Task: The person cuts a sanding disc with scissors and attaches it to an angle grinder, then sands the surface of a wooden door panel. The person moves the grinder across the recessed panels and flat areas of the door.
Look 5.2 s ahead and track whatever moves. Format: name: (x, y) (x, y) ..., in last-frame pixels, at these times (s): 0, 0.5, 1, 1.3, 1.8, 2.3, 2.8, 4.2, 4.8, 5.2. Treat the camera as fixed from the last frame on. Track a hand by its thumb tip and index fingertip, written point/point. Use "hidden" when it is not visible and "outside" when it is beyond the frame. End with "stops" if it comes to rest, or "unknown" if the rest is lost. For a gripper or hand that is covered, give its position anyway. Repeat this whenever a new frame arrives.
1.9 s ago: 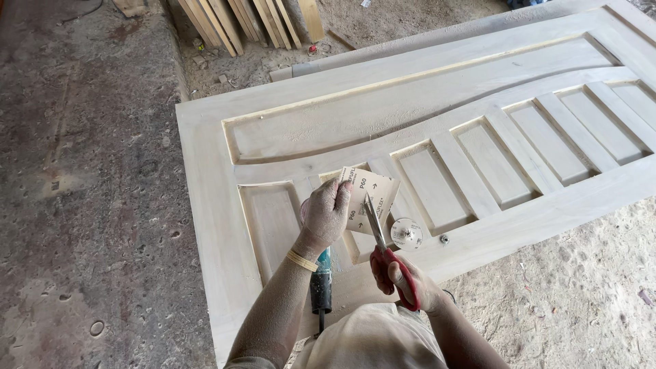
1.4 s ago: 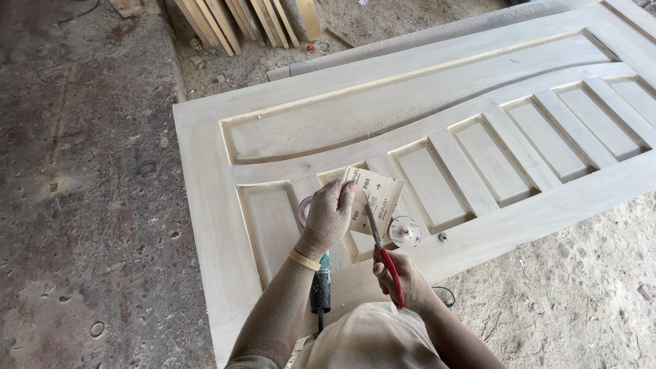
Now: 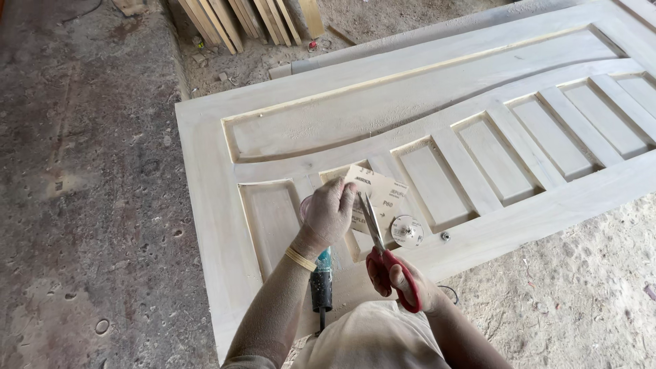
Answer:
square sandpaper sheet: (373, 200) (372, 193) (373, 196) (373, 197) (388, 209) (388, 204) (453, 180) (415, 152) (320, 195) (330, 222)
red-handled scissors: (383, 252) (381, 248) (380, 250) (381, 247) (388, 243) (388, 239) (447, 218) (463, 227) (395, 251) (407, 274)
left hand: (352, 186)/(353, 191) (353, 182)/(350, 186) (356, 185)/(352, 191) (357, 186)/(353, 191) (371, 202)/(363, 207) (371, 199)/(365, 202) (431, 183)/(427, 186) (408, 166)/(405, 159) (320, 201)/(322, 196) (319, 236)/(324, 217)
right hand: (401, 268)/(374, 278) (391, 264)/(372, 272) (385, 266)/(372, 273) (381, 265)/(376, 273) (395, 259)/(368, 253) (392, 258)/(373, 255) (463, 234)/(414, 226) (459, 246)/(449, 235) (394, 265)/(405, 260) (353, 212)/(345, 219)

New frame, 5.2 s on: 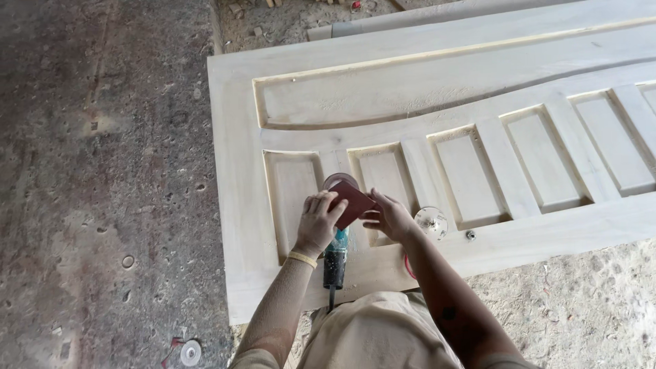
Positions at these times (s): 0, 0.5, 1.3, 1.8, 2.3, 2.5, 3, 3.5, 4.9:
square sandpaper sheet: (348, 203) (399, 200) (407, 207) (374, 210) (342, 201) (339, 203) (343, 204) (342, 201) (339, 195)
teal angle grinder: (336, 241) (357, 232) (360, 240) (331, 242) (334, 245) (334, 247) (338, 247) (335, 244) (333, 237)
left hand: (335, 215)/(342, 197) (352, 191)/(338, 178) (354, 201)/(348, 186) (331, 198)/(325, 186) (315, 194)/(326, 195) (337, 204)/(331, 198) (341, 206)/(334, 199) (340, 200)/(332, 195) (337, 198)/(321, 173)
right hand: (374, 194)/(365, 200) (409, 199)/(411, 195) (364, 200)/(372, 189) (371, 201)/(392, 195) (358, 198)/(365, 191) (347, 203)/(358, 197) (351, 207)/(367, 191) (346, 201)/(359, 191) (342, 197)/(358, 183)

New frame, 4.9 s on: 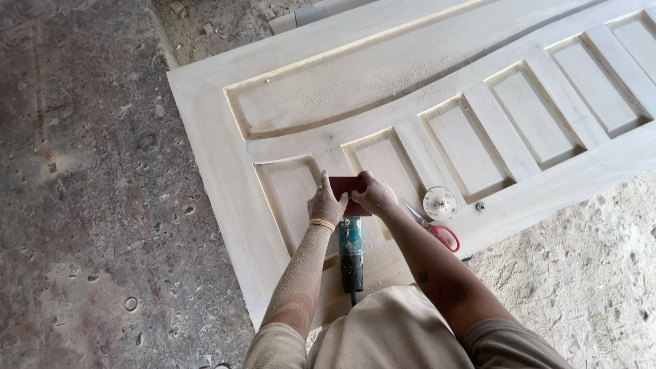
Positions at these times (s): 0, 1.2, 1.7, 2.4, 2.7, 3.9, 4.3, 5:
square sandpaper sheet: (350, 195) (358, 185) (360, 189) (353, 199) (356, 202) (362, 198) (370, 185) (453, 246)
teal angle grinder: (350, 236) (355, 225) (365, 225) (357, 247) (356, 247) (361, 242) (363, 230) (404, 274)
small metal lock nut: (480, 207) (480, 206) (462, 179) (352, 202) (356, 203) (364, 198) (371, 184) hidden
left hand: (345, 197)/(322, 174) (358, 194)/(330, 190) (383, 224)/(349, 217) (367, 218)/(356, 200) (371, 225)/(357, 197) (374, 221)/(352, 197) (374, 210)/(351, 185) (433, 265)/(421, 224)
right hand: (352, 196)/(363, 176) (484, 204)/(488, 193) (468, 182)/(468, 176) (357, 204)/(350, 193) (352, 203)/(362, 201) (382, 218)/(376, 213) (350, 259)/(365, 239) (442, 240)/(443, 217)

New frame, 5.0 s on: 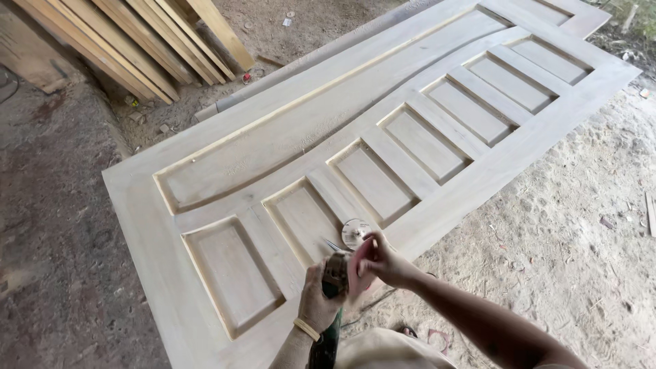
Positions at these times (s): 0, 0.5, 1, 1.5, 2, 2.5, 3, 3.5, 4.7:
square sandpaper sheet: (359, 269) (385, 241) (379, 242) (322, 260) (320, 251) (340, 250) (362, 212) (358, 212) (305, 207)
teal angle grinder: (330, 305) (364, 278) (357, 276) (296, 290) (288, 284) (312, 276) (341, 244) (337, 244) (295, 254)
left hand: (351, 290)/(332, 254) (380, 261)/(353, 229) (373, 263)/(348, 230) (315, 275)/(291, 242) (308, 276)/(279, 244) (331, 265)/(304, 234) (353, 234)/(326, 211) (349, 230)/(319, 205) (307, 241)/(262, 215)
right hand: (357, 265)/(358, 245) (383, 230)/(382, 198) (380, 245)/(374, 211) (330, 270)/(324, 236) (319, 263)/(326, 224) (340, 245)/(338, 231) (354, 225)/(350, 223) (350, 199)/(344, 190) (304, 283)/(312, 241)

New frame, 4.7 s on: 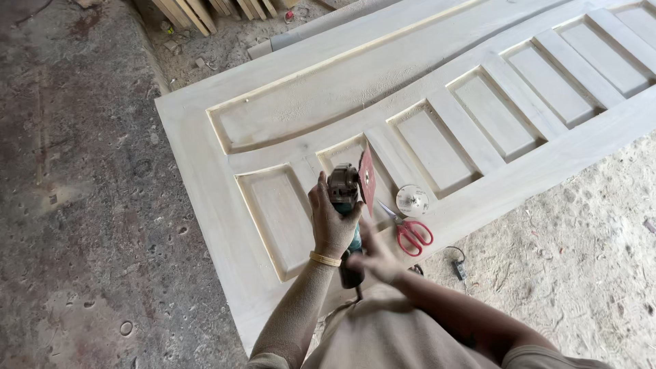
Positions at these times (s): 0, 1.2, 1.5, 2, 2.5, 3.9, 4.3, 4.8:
square sandpaper sheet: (367, 178) (375, 175) (352, 188) (345, 198) (353, 204) (359, 201) (365, 201) (364, 208)
red-handled scissors: (405, 227) (399, 212) (403, 217) (377, 251) (387, 247) (395, 237) (401, 238) (402, 243)
teal angle grinder: (348, 223) (393, 238) (367, 244) (346, 267) (348, 272) (355, 276) (357, 278) (355, 286)
left hand: (363, 212)/(323, 180) (358, 208)/(379, 198) (344, 211)/(358, 205) (324, 217)/(346, 217) (333, 220)/(353, 223) (340, 217)/(358, 216) (346, 217)/(361, 217) (346, 220)/(361, 220)
right hand: (354, 252)/(362, 213) (409, 232)/(410, 214) (402, 233)/(406, 222) (369, 270)/(364, 231) (373, 256)/(373, 222) (380, 249)/(384, 229) (384, 249)/(389, 231) (385, 252)/(391, 232)

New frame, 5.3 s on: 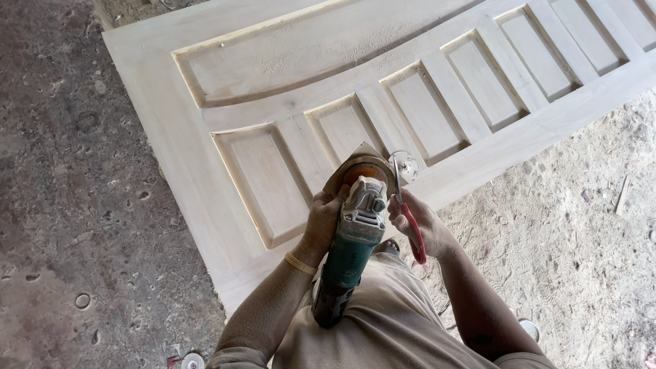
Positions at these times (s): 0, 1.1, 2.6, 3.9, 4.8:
square sandpaper sheet: (362, 173) (447, 177) (411, 200) (397, 174) (443, 168)
red-handled scissors: (404, 208) (489, 202) (466, 158) (438, 202) (488, 190)
teal angle grinder: (350, 253) (436, 248) (378, 255) (365, 240) (424, 237)
left hand: (346, 185)/(359, 188) (434, 186)/(436, 174) (396, 193)/(401, 202) (377, 170)/(388, 174) (429, 166)/(437, 168)
right hand: (398, 218)/(388, 208) (492, 217)/(467, 194) (462, 192)/(448, 159) (427, 220)/(423, 184) (486, 207)/(464, 178)

